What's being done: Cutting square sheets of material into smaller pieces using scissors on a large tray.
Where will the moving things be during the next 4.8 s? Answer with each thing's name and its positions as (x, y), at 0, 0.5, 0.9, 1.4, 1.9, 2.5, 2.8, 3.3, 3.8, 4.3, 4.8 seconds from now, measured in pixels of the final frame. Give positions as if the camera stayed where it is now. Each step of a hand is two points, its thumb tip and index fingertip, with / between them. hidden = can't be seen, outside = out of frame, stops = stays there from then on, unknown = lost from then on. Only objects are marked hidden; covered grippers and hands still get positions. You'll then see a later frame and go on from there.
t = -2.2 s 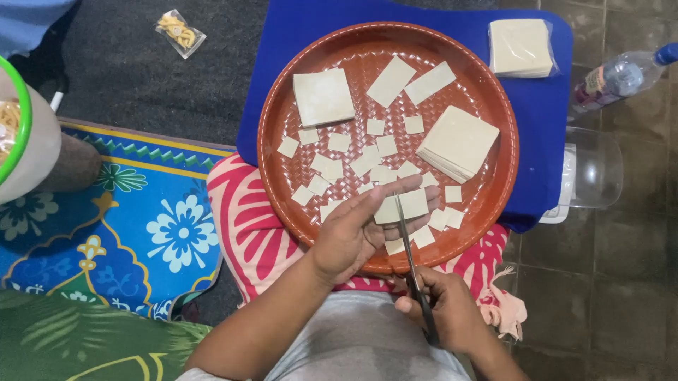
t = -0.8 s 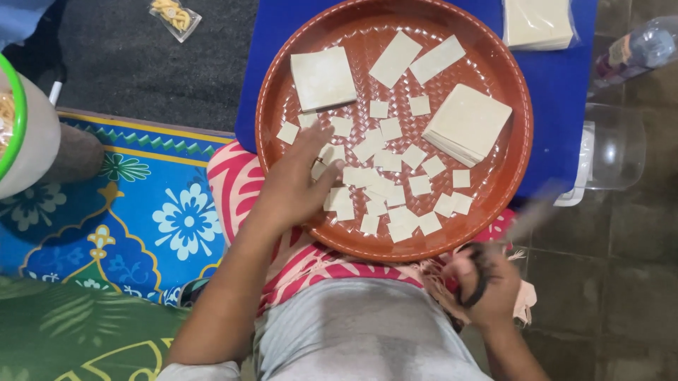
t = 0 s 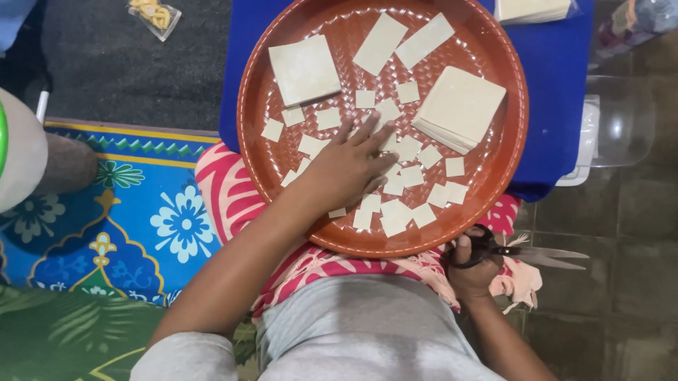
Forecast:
black-handled scissors: (509, 252) (501, 250) (502, 246) (499, 244) (496, 243) stops
small dough square: (272, 129) (272, 129) (272, 129) (272, 129) (272, 129) (272, 129) (272, 129) (272, 129) (289, 136) (311, 147) (310, 149)
left hand: (381, 178)/(395, 157) (375, 164)/(388, 141) (399, 195)/(406, 153) (391, 197)/(392, 155) (400, 177)/(403, 124) (403, 180)/(411, 128) (392, 184)/(400, 136) (362, 169)/(351, 125) (358, 165)/(336, 126) (407, 187)/(399, 129) (376, 207)/(365, 154)

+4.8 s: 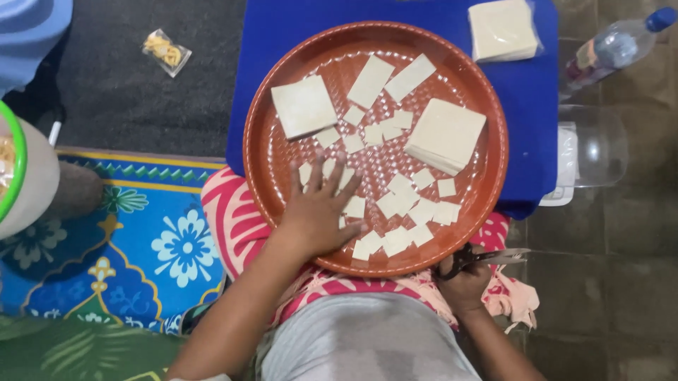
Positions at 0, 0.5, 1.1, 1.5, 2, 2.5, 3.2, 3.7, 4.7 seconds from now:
left hand: (367, 225)/(356, 176) (351, 231)/(347, 193) (343, 209)/(340, 182) (344, 206)/(340, 185) (342, 203)/(339, 187) (348, 200)/(344, 191) (352, 202)/(349, 190) (362, 205)/(361, 198) (373, 230)/(378, 202)

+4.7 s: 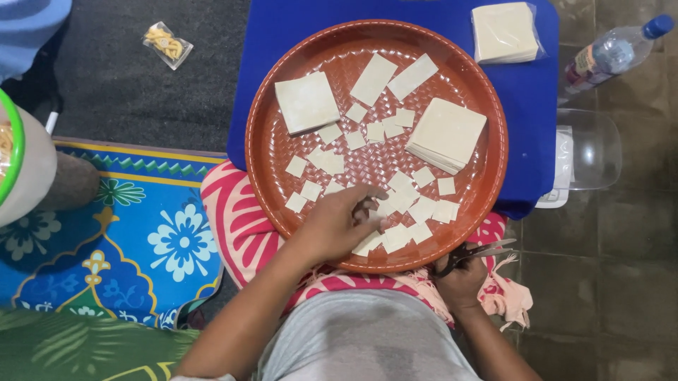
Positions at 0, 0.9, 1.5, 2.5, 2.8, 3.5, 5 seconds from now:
left hand: (378, 227)/(383, 200) (384, 227)/(386, 184) (377, 228)/(380, 184) (394, 210)/(385, 161) (345, 164)/(344, 125) (317, 112)/(293, 75) (293, 109)/(296, 97)

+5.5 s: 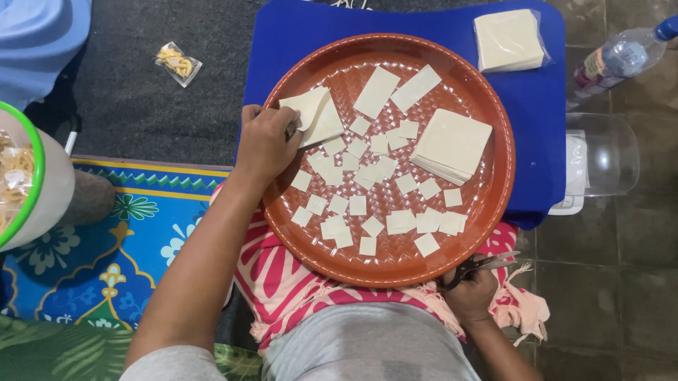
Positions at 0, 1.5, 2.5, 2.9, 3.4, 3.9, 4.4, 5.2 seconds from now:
black-handled scissors: (477, 265) (408, 288) (403, 296) (395, 300) (397, 301) (399, 305) (406, 302) (396, 296)
large square dough sheet: (311, 114) (381, 224) (349, 203) (337, 189) (331, 192) (335, 196) (344, 198) (353, 214)
left hand: (296, 130)/(296, 120) (336, 221)/(381, 204) (298, 174)/(361, 154) (284, 165)/(339, 135) (290, 176)/(330, 134) (289, 175)/(339, 137) (295, 170)/(351, 141) (299, 180)/(380, 154)
right hand: (444, 263)/(459, 261) (386, 329)/(393, 310) (393, 341)/(409, 334) (388, 347)/(421, 340) (396, 359)/(421, 345) (398, 368)/(417, 346) (401, 366)/(415, 343) (386, 346)/(377, 302)

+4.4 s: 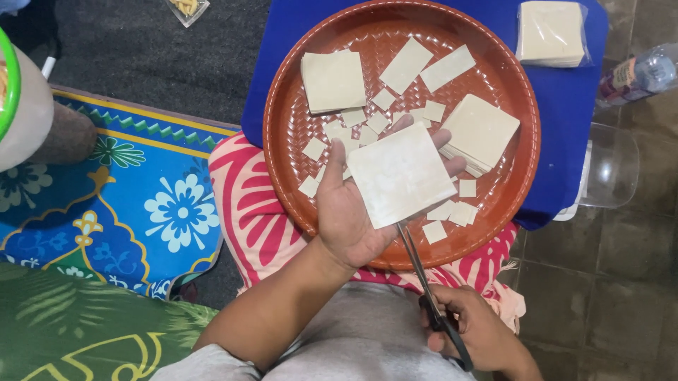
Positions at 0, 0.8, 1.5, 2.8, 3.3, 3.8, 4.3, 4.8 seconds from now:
black-handled scissors: (426, 288) (420, 281) (409, 280) (403, 281) stops
large square dough sheet: (400, 175) (418, 194) (420, 206) (408, 199) (409, 199) (406, 199) (408, 202) (409, 204)
left hand: (337, 138)/(407, 115) (352, 149)/(439, 133) (360, 154)/(451, 154) (348, 149)/(437, 142) (341, 151)/(436, 143) (339, 148)/(433, 140) (342, 153)/(435, 145) (344, 153)/(437, 149)
right hand: (418, 349)/(429, 328) (412, 330)/(394, 285) (386, 325)/(392, 304) (382, 326)/(396, 311) stops

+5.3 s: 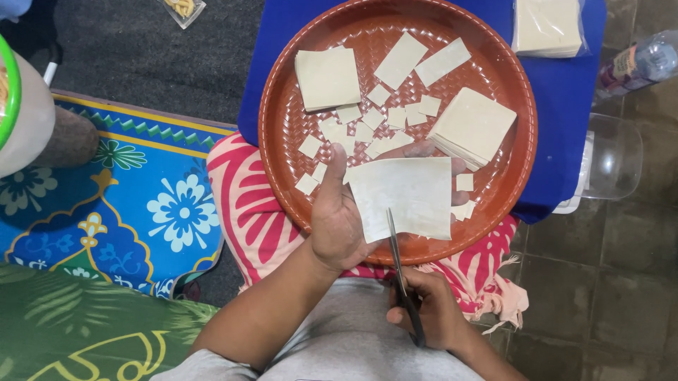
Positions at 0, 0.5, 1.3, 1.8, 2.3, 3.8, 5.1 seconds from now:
left hand: (339, 151)/(431, 144) (339, 150)/(433, 145) (339, 143)/(424, 139) (339, 149)/(427, 143) (334, 152)/(424, 146) (344, 158)/(426, 150) (345, 160)/(410, 150)

